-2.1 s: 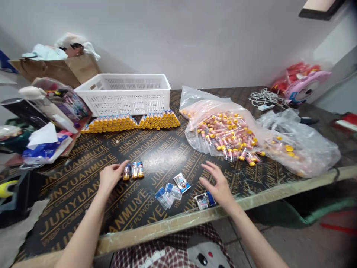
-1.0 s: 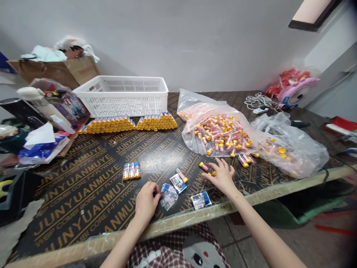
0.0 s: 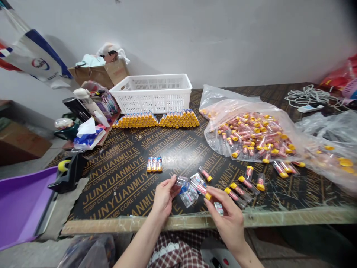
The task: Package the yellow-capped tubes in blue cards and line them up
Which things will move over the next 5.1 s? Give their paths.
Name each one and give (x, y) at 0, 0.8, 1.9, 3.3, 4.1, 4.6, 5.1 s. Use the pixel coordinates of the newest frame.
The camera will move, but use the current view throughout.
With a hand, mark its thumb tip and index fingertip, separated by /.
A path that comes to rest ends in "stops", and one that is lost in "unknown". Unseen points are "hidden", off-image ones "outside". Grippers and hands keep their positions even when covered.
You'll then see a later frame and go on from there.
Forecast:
yellow-capped pink tube: (203, 191) (199, 206) (143, 165) stops
yellow-capped pink tube: (205, 174) (205, 174) (205, 174) (214, 190) (207, 189) (201, 192) (198, 202)
blue and clear sleeve: (182, 182) (196, 196) (143, 160) hidden hidden hidden hidden
blue and clear sleeve: hidden hidden hidden (186, 186) (182, 180) (184, 182) (195, 191)
left hand: (177, 176)/(177, 181) (201, 199)/(201, 201) (146, 161)/(141, 165) (182, 188)/(185, 184) (184, 180)/(182, 179) (180, 177)/(181, 182) (198, 193)/(201, 193)
right hand: (209, 202)/(207, 192) (203, 215)/(200, 183) (219, 185)/(220, 173) (215, 194)/(213, 189) (211, 199)/(209, 191) (207, 203)/(202, 193) (206, 210)/(205, 183)

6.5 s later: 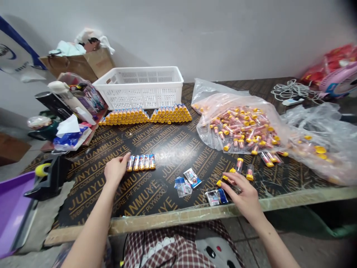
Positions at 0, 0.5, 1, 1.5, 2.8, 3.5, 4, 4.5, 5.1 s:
yellow-capped pink tube: (225, 187) (221, 184) (208, 180) (196, 188) (193, 201) (121, 163) (125, 165) stops
yellow-capped pink tube: (230, 181) (230, 181) (230, 181) (230, 181) (230, 181) (230, 179) (228, 174) (214, 179) (196, 186)
blue and clear sleeve: hidden (180, 182) (177, 177) (177, 177) (191, 192) (123, 158) hidden hidden hidden
blue and clear sleeve: hidden hidden hidden hidden hidden hidden (182, 183) (178, 178) (175, 174)
left hand: (133, 155)/(131, 162) (179, 183)/(177, 182) (180, 179)/(174, 173) (172, 171)/(172, 174) (196, 194)/(195, 192) (127, 159)/(121, 162) (180, 182)/(172, 180) (176, 181)/(173, 178) (173, 171)/(171, 175)
right hand: (225, 184)/(223, 176) (220, 183)/(214, 175) (211, 186)/(210, 179) (202, 199)/(198, 190) (197, 210)/(194, 181) (225, 178)/(228, 169) (221, 172)/(225, 159) (213, 180)/(213, 173) (203, 197)/(199, 187)

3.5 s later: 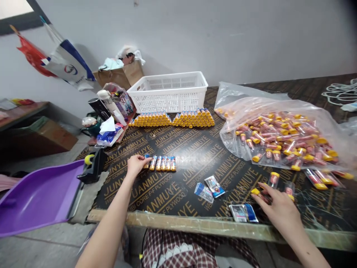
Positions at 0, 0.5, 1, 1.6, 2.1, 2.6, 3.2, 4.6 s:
yellow-capped pink tube: (261, 195) (261, 189) (243, 192) (222, 195) (211, 197) (218, 208) (217, 208) (146, 162)
blue and clear sleeve: hidden (203, 190) (199, 184) (198, 180) (199, 183) (213, 196) (213, 198) (146, 159)
left hand: (151, 158)/(145, 161) (201, 189)/(192, 185) (196, 187)/(194, 183) (196, 176)/(192, 180) (199, 178)/(195, 180) (218, 199)/(218, 199) (217, 199)/(216, 199) (148, 155)/(146, 160)
right hand: (255, 193)/(258, 183) (250, 185)/(255, 171) (240, 193)/(241, 185) (228, 209)/(224, 198) (221, 211)/(211, 199) (221, 216)/(221, 185) (221, 221)/(217, 189) (265, 188)/(267, 182)

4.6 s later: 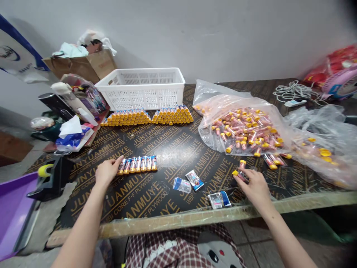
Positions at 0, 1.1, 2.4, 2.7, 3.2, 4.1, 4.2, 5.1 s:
yellow-capped pink tube: (240, 176) (213, 180) (196, 187) (191, 190) (192, 201) (194, 205) (193, 205) (113, 167)
blue and clear sleeve: hidden (179, 182) (176, 177) (176, 177) (188, 188) (192, 196) (192, 196) (116, 162)
left hand: (125, 157)/(122, 163) (176, 183)/(177, 179) (172, 171)/(172, 176) (171, 171)/(171, 178) (193, 192)/(192, 189) (199, 201)/(196, 198) (198, 200)/(196, 197) (120, 161)/(113, 167)
right hand: (235, 175)/(236, 169) (215, 183)/(214, 176) (202, 197)/(199, 189) (199, 201)/(193, 192) (199, 207)/(196, 181) (198, 216)/(195, 183) (198, 216)/(195, 183) unknown

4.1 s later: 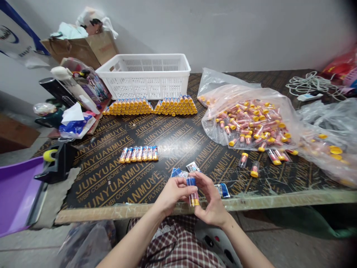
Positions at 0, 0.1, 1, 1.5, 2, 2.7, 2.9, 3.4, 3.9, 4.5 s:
yellow-capped pink tube: (193, 194) (193, 194) (115, 155) (118, 156) stops
yellow-capped pink tube: (243, 159) (243, 159) (243, 159) (222, 166) (222, 163) (198, 177) (191, 180) (193, 185) (196, 192) (162, 150)
blue and clear sleeve: (192, 186) (192, 186) (118, 150) hidden hidden hidden hidden hidden hidden hidden
blue and clear sleeve: hidden hidden hidden (179, 174) (176, 171) (179, 167) (180, 171) (188, 174) (194, 184) (162, 147)
left hand: (198, 190)/(196, 188) (198, 190)/(196, 187) (122, 150)/(115, 155) (172, 170)/(167, 169) (175, 171)/(170, 169) (174, 161)/(173, 166) (176, 162)/(175, 167) (192, 179)/(189, 174) (199, 186)/(198, 185) (164, 148)/(159, 148)

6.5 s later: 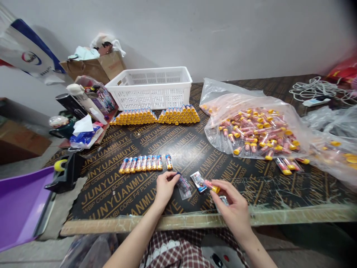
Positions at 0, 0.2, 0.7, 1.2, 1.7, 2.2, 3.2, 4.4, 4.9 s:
yellow-capped pink tube: (211, 186) (202, 186) (194, 185) (194, 195) (199, 203) (197, 201) (167, 161) stops
yellow-capped pink tube: hidden hidden hidden hidden hidden hidden hidden (246, 178) (213, 194)
yellow-capped pink tube: hidden hidden hidden hidden hidden hidden hidden (247, 195) (243, 183)
blue and clear sleeve: (182, 181) (181, 181) (179, 174) (190, 184) (196, 193) (196, 192) hidden hidden hidden
blue and clear sleeve: hidden hidden hidden hidden hidden hidden (181, 183) (184, 184) (187, 179)
left hand: (178, 176)/(179, 175) (178, 175)/(177, 176) (174, 169)/(174, 174) (196, 187)/(194, 183) (202, 196)/(202, 193) (200, 191)/(199, 189) (178, 184)/(175, 184) (186, 182)/(183, 181) (184, 174)/(182, 180)
right hand: (213, 192)/(210, 185) (208, 195)/(204, 187) (202, 197)/(197, 187) (202, 201)/(201, 178) (203, 213)/(200, 182) (201, 211)/(203, 179) (274, 160)/(287, 157) (239, 191)/(235, 181) (216, 200)/(213, 191)

